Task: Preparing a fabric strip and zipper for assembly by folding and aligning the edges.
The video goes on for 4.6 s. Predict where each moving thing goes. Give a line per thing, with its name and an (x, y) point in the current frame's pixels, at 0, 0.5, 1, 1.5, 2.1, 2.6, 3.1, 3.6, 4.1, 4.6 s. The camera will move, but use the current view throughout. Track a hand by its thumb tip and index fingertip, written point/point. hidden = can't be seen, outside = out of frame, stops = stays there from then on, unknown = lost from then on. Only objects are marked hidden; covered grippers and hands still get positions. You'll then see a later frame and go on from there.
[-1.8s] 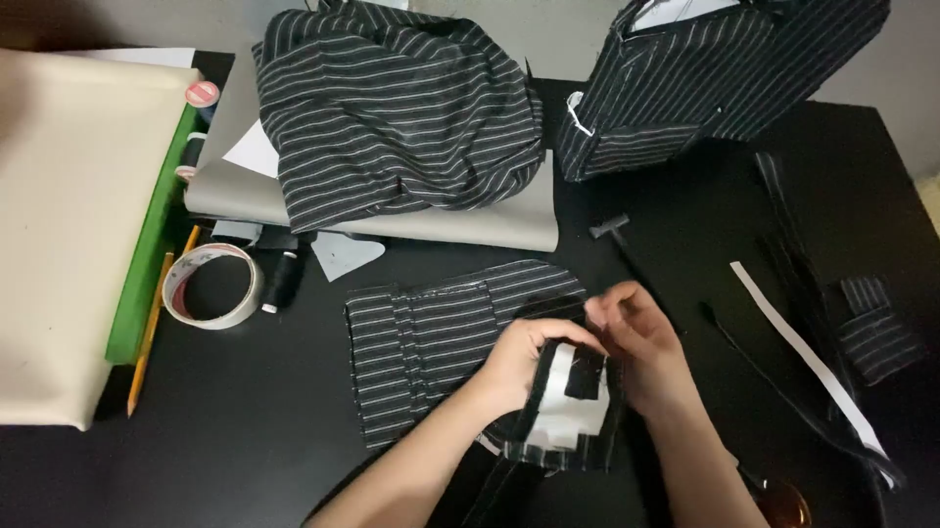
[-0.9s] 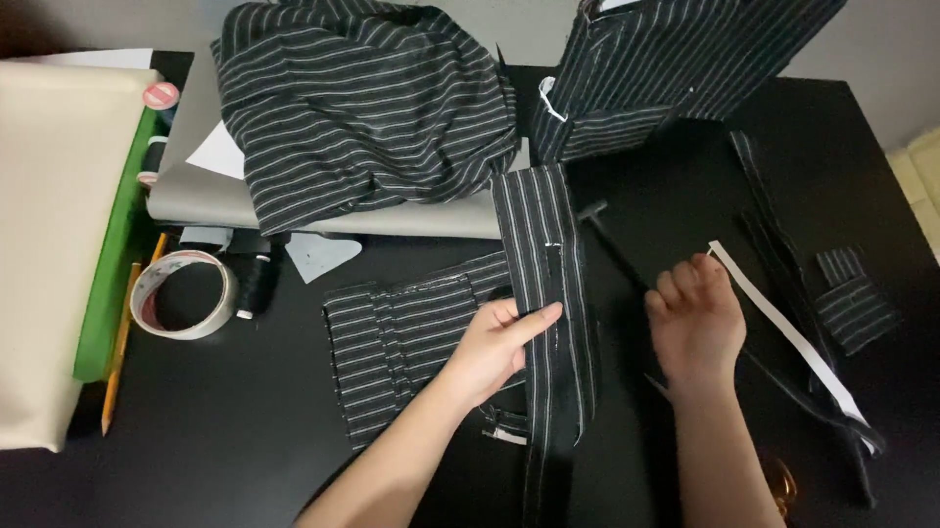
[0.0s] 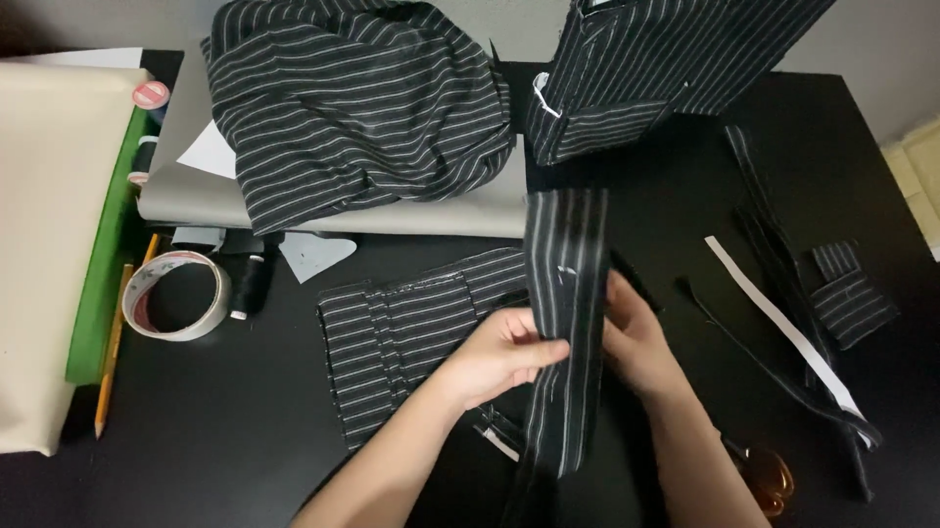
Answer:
pinstriped fabric strip with zipper and white backing: (564, 334) (592, 309) (589, 317) (556, 316) (547, 299) (547, 299) (546, 299) (546, 302) (551, 308) (551, 310)
thin sewing needle: hidden hidden hidden hidden (610, 268) (576, 287) (554, 292) (553, 294) hidden hidden
left hand: (586, 344)/(593, 329) (565, 315)/(576, 301) (574, 330)/(575, 313) (559, 312)/(556, 291) (547, 303)/(545, 277) (544, 300)/(544, 274) (547, 301)/(548, 274) (547, 304)/(546, 274) (539, 306)/(553, 287) (527, 317)/(558, 297)
right hand: (581, 317)/(577, 292) (602, 282)/(657, 286) (608, 271)/(679, 284) (691, 255)/(682, 280) (617, 281)/(610, 279) (588, 298)/(583, 284) (568, 314)/(564, 319) (569, 311)/(563, 320) (561, 310)/(558, 321) (546, 304)/(566, 305)

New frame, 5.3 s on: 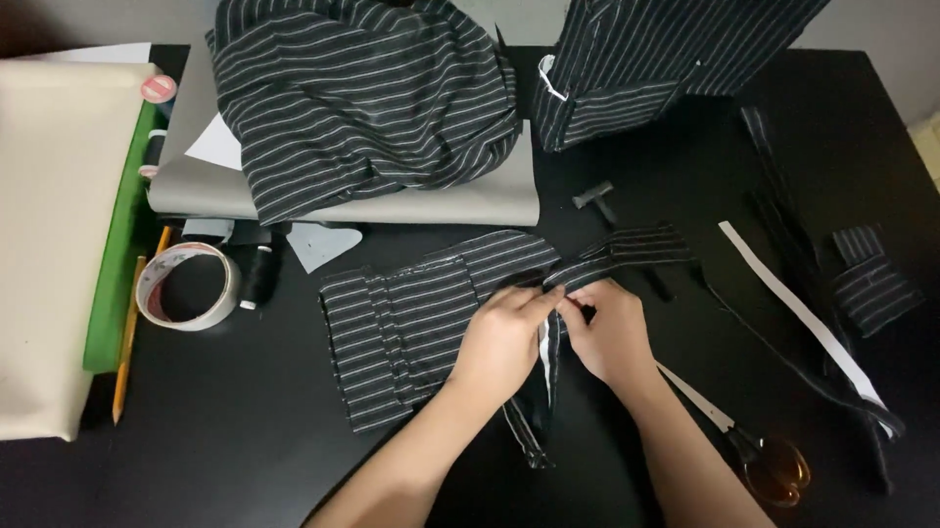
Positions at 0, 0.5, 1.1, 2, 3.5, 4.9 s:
pinstriped fabric strip with zipper and white backing: (555, 296) (554, 297) (557, 292) (555, 281) (550, 288) (537, 288)
left hand: (530, 312)/(558, 292) (534, 316)/(559, 301) (537, 320)/(558, 296) (535, 295)/(565, 274) (536, 293)/(544, 278) (524, 283)/(530, 272)
right hand: (560, 300)/(572, 303) (561, 302)/(570, 304) (565, 300)/(565, 309) (558, 289)/(573, 292) (550, 292)/(566, 298) (542, 288)/(548, 283)

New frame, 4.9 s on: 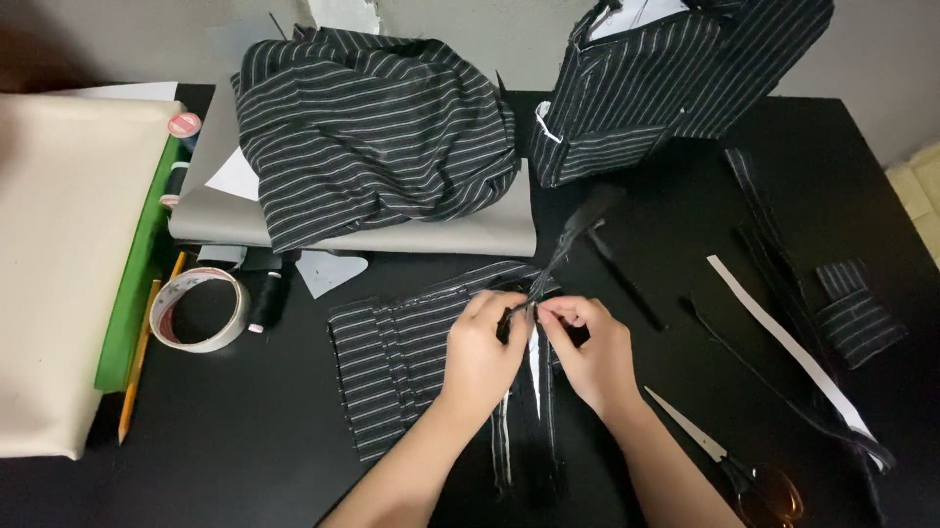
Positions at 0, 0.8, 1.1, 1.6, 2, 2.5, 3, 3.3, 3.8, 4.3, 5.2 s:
left hand: (521, 310)/(527, 300) (530, 317)/(536, 308) (527, 314)/(533, 306) (528, 324)/(539, 311) (530, 328)/(539, 316) (534, 327)/(541, 316) (535, 326)/(542, 313) (539, 326)/(542, 314) (533, 327)/(539, 321) (526, 311)/(537, 299) (537, 310)/(539, 295)
right hand: (538, 316)/(544, 311) (551, 323)/(548, 322) (543, 319)/(546, 314) (543, 320)/(550, 317) (537, 322)/(549, 326) (544, 319)/(548, 319) (540, 324)/(545, 323) (539, 324)/(547, 329) (537, 327)/(550, 322) (546, 316)/(547, 313) (592, 290)/(590, 284)

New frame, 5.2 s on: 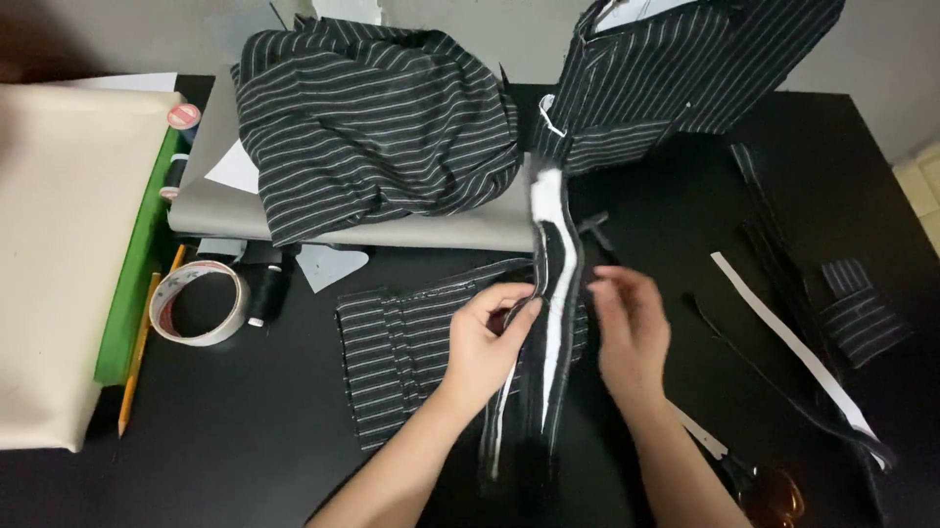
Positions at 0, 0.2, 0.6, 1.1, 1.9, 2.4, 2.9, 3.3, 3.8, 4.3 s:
pinstriped fabric strip with zipper and white backing: (549, 315) (572, 329) (577, 336) (573, 339) (570, 360) stops
left hand: (541, 306)/(542, 291) (567, 320)/(565, 301) (573, 331)/(567, 311) (569, 333)/(568, 315) (570, 339)/(563, 320) (585, 348)/(576, 315) (581, 342)/(575, 327) (577, 336)/(575, 329) (572, 327)/(573, 323) (577, 334)/(574, 320)
right hand: (597, 287)/(594, 281) (572, 303)/(569, 319) (568, 297)/(575, 325) (561, 303)/(568, 326) (568, 302)/(571, 319) (569, 304)/(569, 316) (572, 303)/(570, 312) (569, 307)/(567, 313) (573, 301)/(570, 304) (584, 301)/(579, 299)

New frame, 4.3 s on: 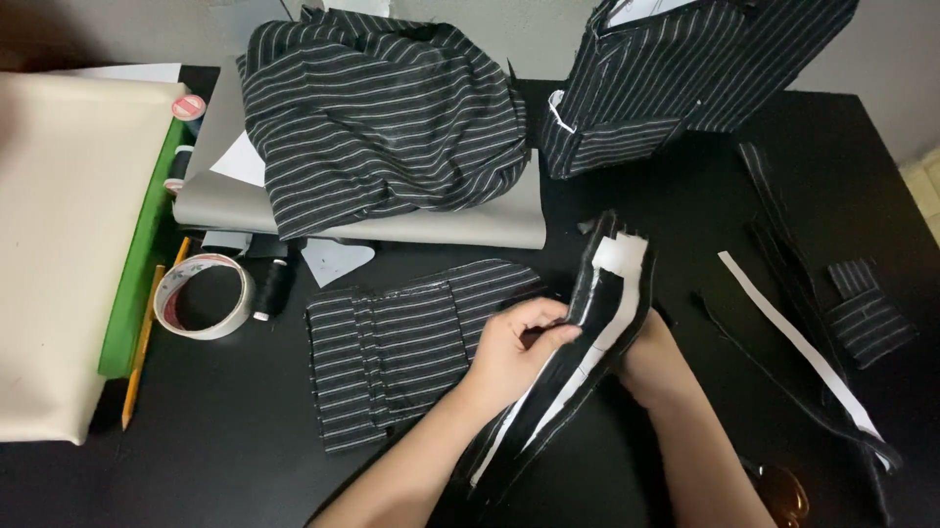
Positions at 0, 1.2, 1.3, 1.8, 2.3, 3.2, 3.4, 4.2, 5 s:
pinstriped fabric strip with zipper and white backing: (579, 352) (567, 346) (565, 335) (558, 338) (558, 330) (557, 332) (557, 333) (554, 335) (568, 340)
left hand: (584, 332)/(581, 317) (570, 319)/(563, 313) (562, 312)/(552, 303) (552, 326)/(556, 320) (556, 317)/(540, 285) (551, 320)/(552, 321) (553, 321)/(548, 325) (545, 331)/(539, 334) (553, 309)/(554, 310)
right hand: (591, 298)/(586, 296) (592, 302)/(584, 293) (626, 277)/(608, 277) (590, 302)/(596, 294) (577, 315)/(592, 289) (550, 318)/(573, 327) (546, 320)/(583, 303) (557, 337)/(569, 302) (617, 297)/(624, 268)

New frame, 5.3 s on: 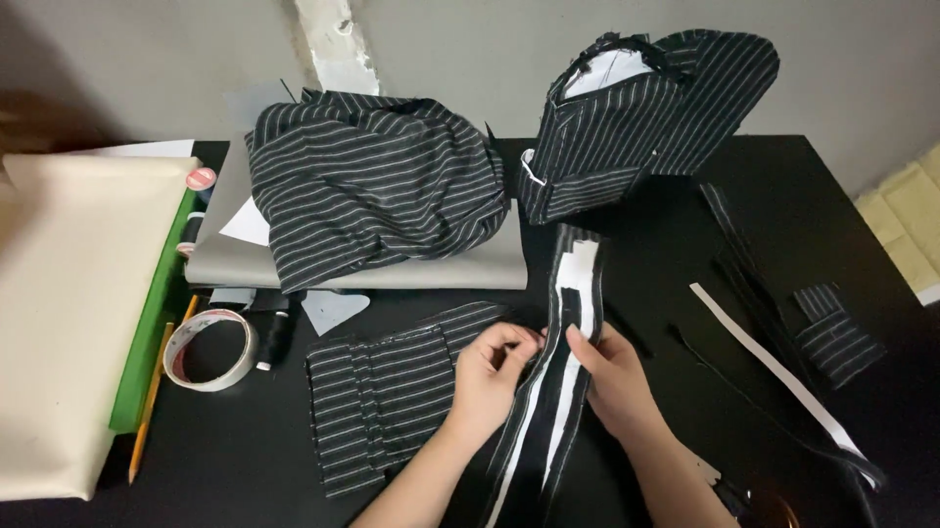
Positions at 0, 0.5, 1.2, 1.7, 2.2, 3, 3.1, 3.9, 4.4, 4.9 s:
pinstriped fabric strip with zipper and white backing: (560, 367) (577, 356) (586, 364) (578, 345) (576, 369) (559, 382) (559, 378) (568, 379) (584, 384) (609, 405)
thin sewing needle: hidden (469, 310) (430, 303) (445, 333) (451, 322) (465, 357) (464, 357) hidden hidden hidden
left hand: (533, 341)/(538, 348) (474, 312)/(481, 316) (452, 310)/(454, 321) (487, 345)/(488, 359) (460, 337)/(467, 339) (587, 355)/(567, 347) (579, 353)/(560, 346) (582, 362)/(543, 389) (593, 371)/(572, 378) (630, 400)/(602, 397)
right hand: (568, 334)/(554, 326) (595, 312)/(583, 314) (607, 325)/(598, 333) (593, 308)/(584, 295) (582, 328)/(574, 316) (622, 322)/(564, 313) (618, 320)/(556, 315) (594, 315)/(554, 330) (584, 318)/(555, 327) (580, 318)/(549, 322)

